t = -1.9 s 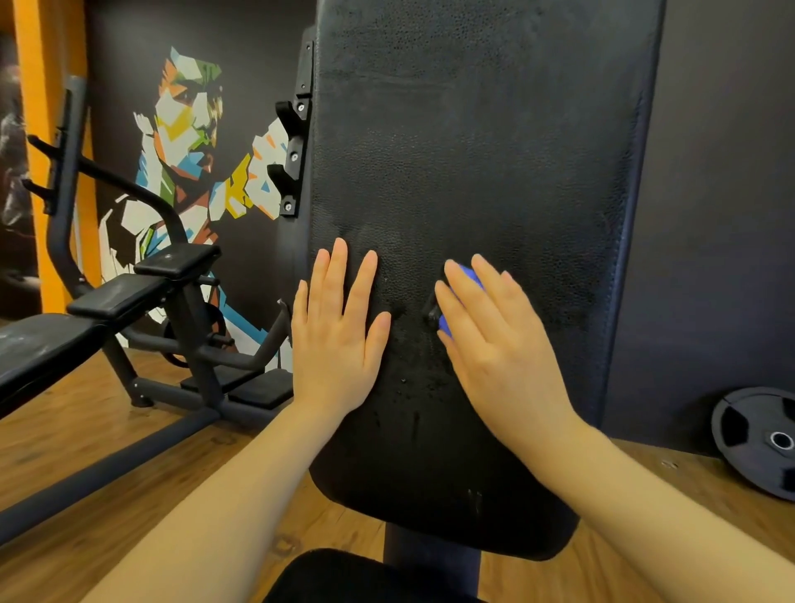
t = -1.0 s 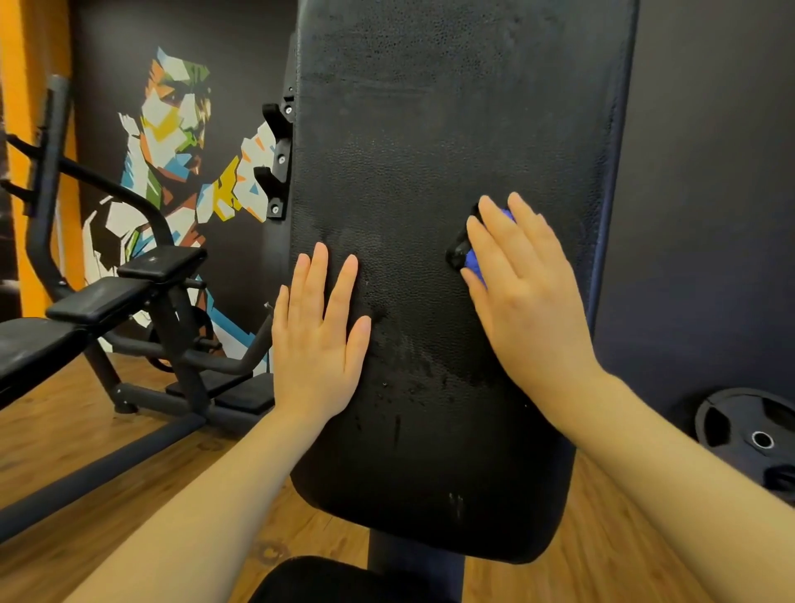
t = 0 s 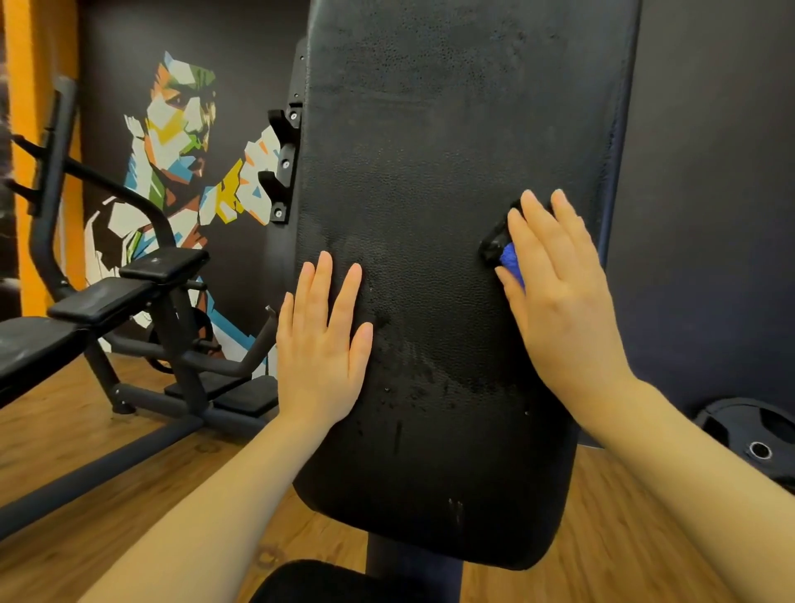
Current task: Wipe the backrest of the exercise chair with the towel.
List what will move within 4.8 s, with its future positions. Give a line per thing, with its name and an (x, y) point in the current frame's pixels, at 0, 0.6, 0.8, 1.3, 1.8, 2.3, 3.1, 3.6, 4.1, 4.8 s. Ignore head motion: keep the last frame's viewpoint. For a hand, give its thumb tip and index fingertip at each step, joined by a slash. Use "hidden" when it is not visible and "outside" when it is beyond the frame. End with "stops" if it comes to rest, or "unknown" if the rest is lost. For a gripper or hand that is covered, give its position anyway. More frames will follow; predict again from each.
blue and black towel: (511, 245) (530, 247) (530, 235) (516, 340) (445, 306) (301, 243) (377, 281) (336, 271) (319, 284) (323, 304)
left hand: (363, 319)/(350, 265) (363, 319)/(350, 267) (361, 319)/(348, 268) (363, 320)/(345, 272) (307, 369)/(266, 381) (308, 369)/(268, 377) (307, 368)/(267, 378) (311, 369)/(269, 377) stops
right hand: (510, 265)/(526, 211) (520, 269)/(535, 215) (525, 249)/(544, 195) (510, 369)/(514, 313) (453, 320)/(430, 282) (331, 258)/(303, 240) (395, 302)/(368, 274) (363, 287)/(325, 272) (326, 302)/(301, 278) (340, 319)/(316, 305)

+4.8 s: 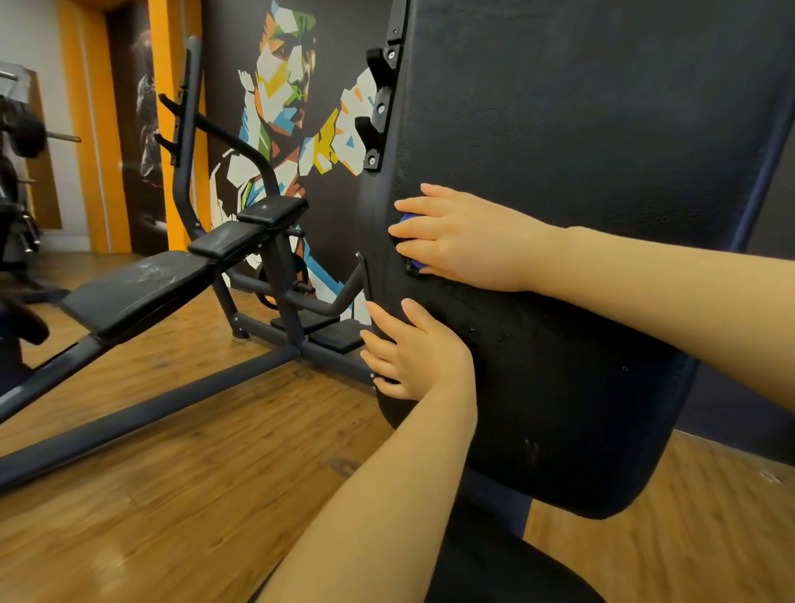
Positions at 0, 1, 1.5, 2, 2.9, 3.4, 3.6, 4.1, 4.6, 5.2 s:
blue and black towel: (415, 244) (445, 269) (414, 271) (491, 300) (507, 288) (502, 351) (518, 291) (511, 326) (517, 349) (516, 342)
left hand: (402, 306)/(367, 307) (402, 305)/(367, 308) (402, 305)/(370, 306) (403, 303)/(368, 304) (447, 304)/(439, 250) stops
right hand: (430, 260)/(409, 245) (450, 275)/(427, 258) (420, 272)/(397, 257) (505, 318)/(478, 290) (502, 305)/(500, 270) (507, 357)/(497, 325) (519, 294)/(516, 261) (490, 340)/(508, 295) (493, 371)/(481, 343) (491, 362)/(496, 303)

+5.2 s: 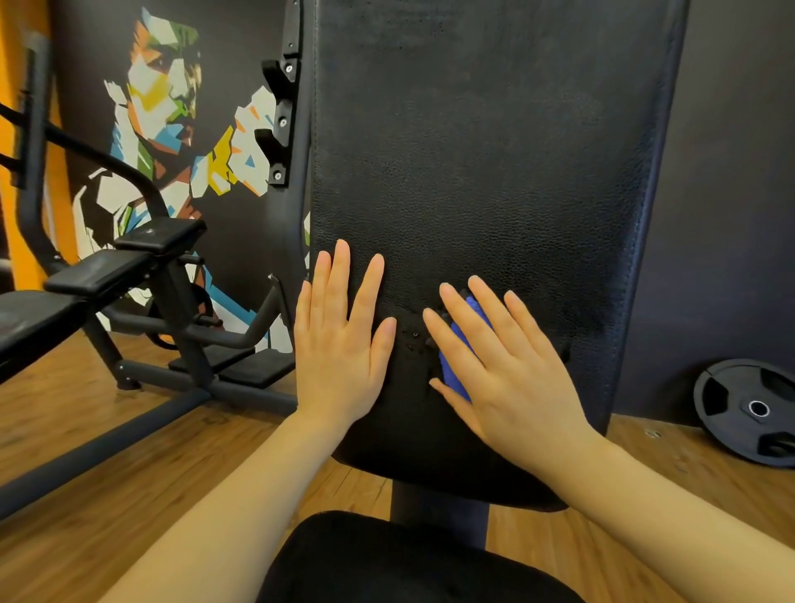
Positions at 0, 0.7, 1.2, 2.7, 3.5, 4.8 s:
blue and black towel: (462, 342) (480, 316) (488, 343) (514, 399) (535, 341) (532, 388)
right hand: (439, 366)/(437, 303) (468, 327)/(466, 279) (460, 357)/(477, 293) (504, 411)/(493, 360) (505, 354)/(515, 301) (507, 403)/(497, 349)

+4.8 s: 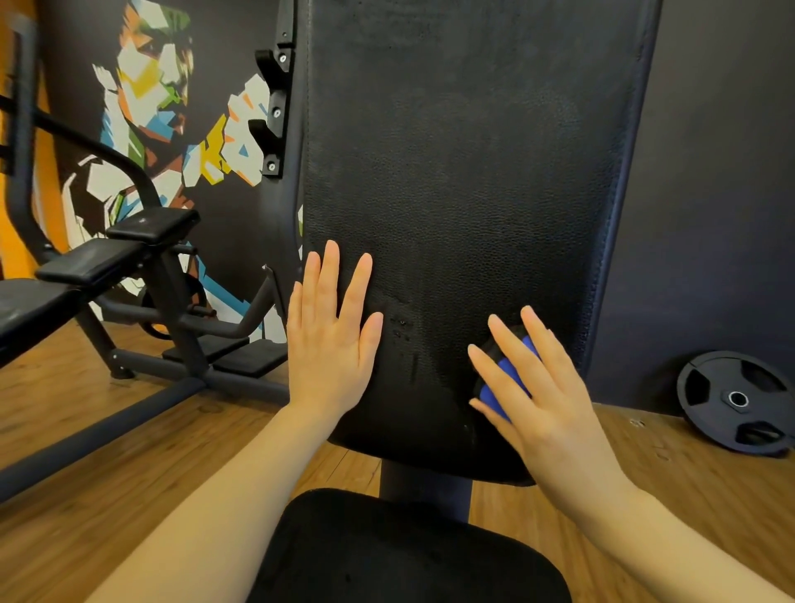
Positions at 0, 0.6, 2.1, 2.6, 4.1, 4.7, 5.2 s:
blue and black towel: (509, 372) (440, 380) (511, 388) (513, 404) (490, 433) (405, 317) (364, 300)
left hand: (373, 309)/(359, 255) (366, 361)/(351, 308) (369, 359)/(351, 308) (367, 361)/(351, 307) (365, 367)/(352, 311) (388, 550)/(415, 503) (388, 557)/(417, 516)
right hand: (486, 386)/(478, 336) (415, 403)/(414, 361) (478, 402)/(479, 352) (481, 417)/(484, 369) (470, 439)/(465, 391) (388, 333)/(381, 292) (353, 324)/(343, 283)

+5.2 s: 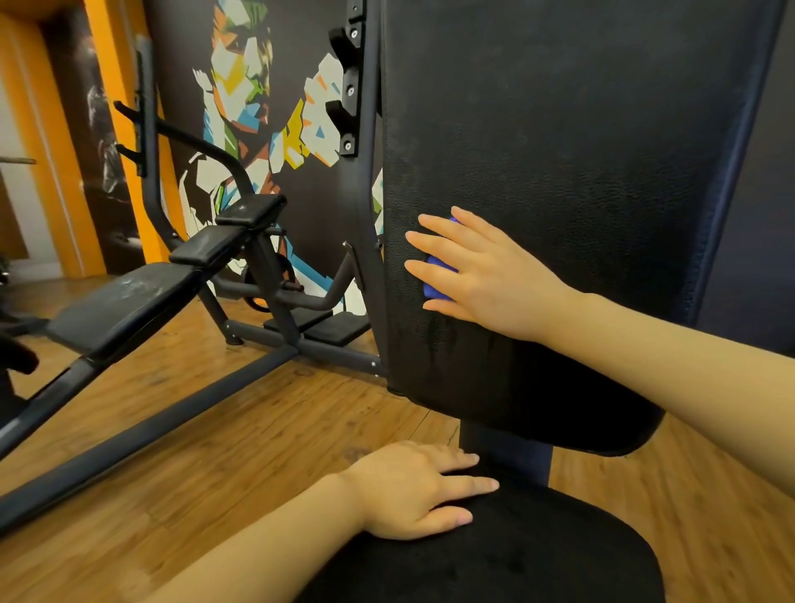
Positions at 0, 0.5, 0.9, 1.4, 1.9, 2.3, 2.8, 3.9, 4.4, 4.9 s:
blue and black towel: (441, 271) (406, 253) (466, 290) (398, 266) (461, 293) (477, 308) (414, 303) (402, 311) (479, 344) (403, 336)
right hand: (431, 294)/(421, 256) (403, 291)/(387, 257) (461, 329)/(441, 293) (390, 305)/(371, 267) (456, 334)/(435, 299) (471, 345)/(456, 310) (407, 346)/(395, 311) (394, 352)/(379, 323) (482, 383)/(457, 350) (402, 371)/(389, 341)

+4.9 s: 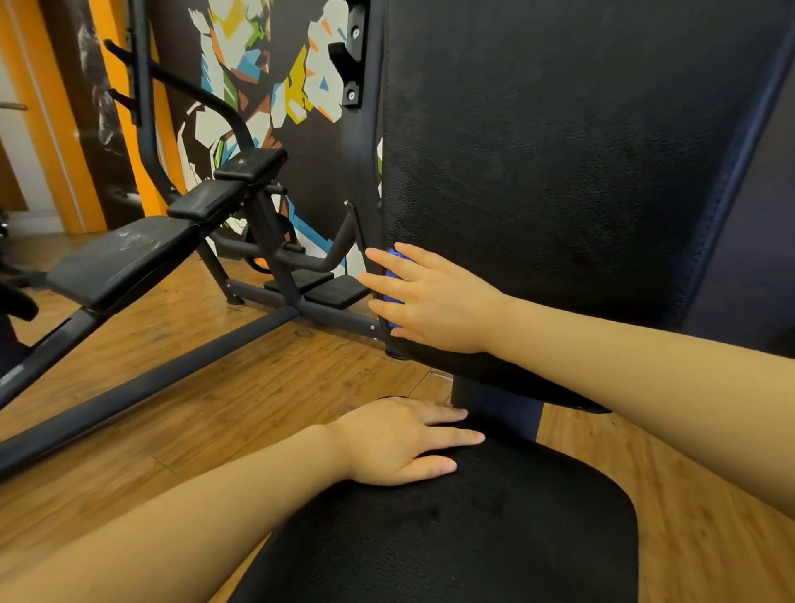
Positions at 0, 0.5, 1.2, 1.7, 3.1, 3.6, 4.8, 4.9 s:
blue and black towel: (399, 290) (478, 320) (415, 343) (436, 346) (577, 70) (571, 79) outside outside
left hand: (454, 458)/(481, 428) (453, 459)/(483, 427) (455, 460)/(482, 430) (455, 463)/(482, 432) (455, 434)/(471, 402) (490, 134)/(491, 117) outside outside
right hand: (397, 325)/(385, 295) (482, 358)/(459, 324) (415, 361)/(389, 340) (444, 374)/(414, 358) (556, 69)/outside (553, 81)/(570, 2) outside outside

